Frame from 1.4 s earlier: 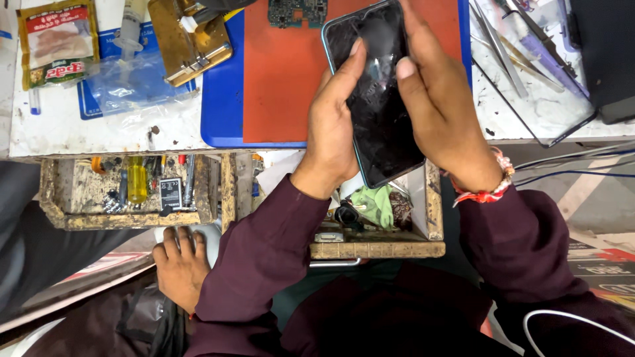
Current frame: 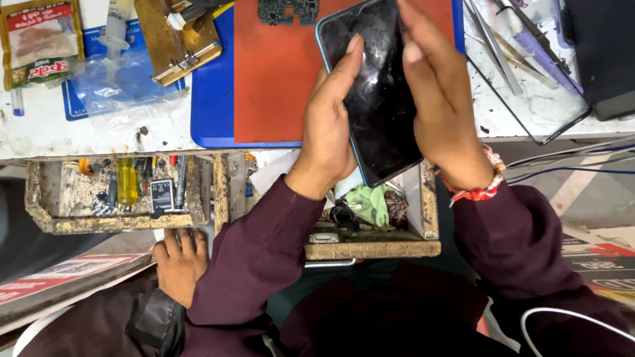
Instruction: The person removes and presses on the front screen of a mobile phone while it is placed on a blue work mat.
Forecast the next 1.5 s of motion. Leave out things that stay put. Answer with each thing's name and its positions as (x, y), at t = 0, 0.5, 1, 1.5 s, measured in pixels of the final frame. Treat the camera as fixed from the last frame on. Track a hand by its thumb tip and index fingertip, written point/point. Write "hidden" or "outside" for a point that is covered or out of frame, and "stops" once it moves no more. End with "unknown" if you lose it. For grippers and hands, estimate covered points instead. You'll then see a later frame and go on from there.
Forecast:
right hand: (400, 55)/outside (393, 45)/outside (389, 65)/(397, 4) (388, 75)/(396, 0)

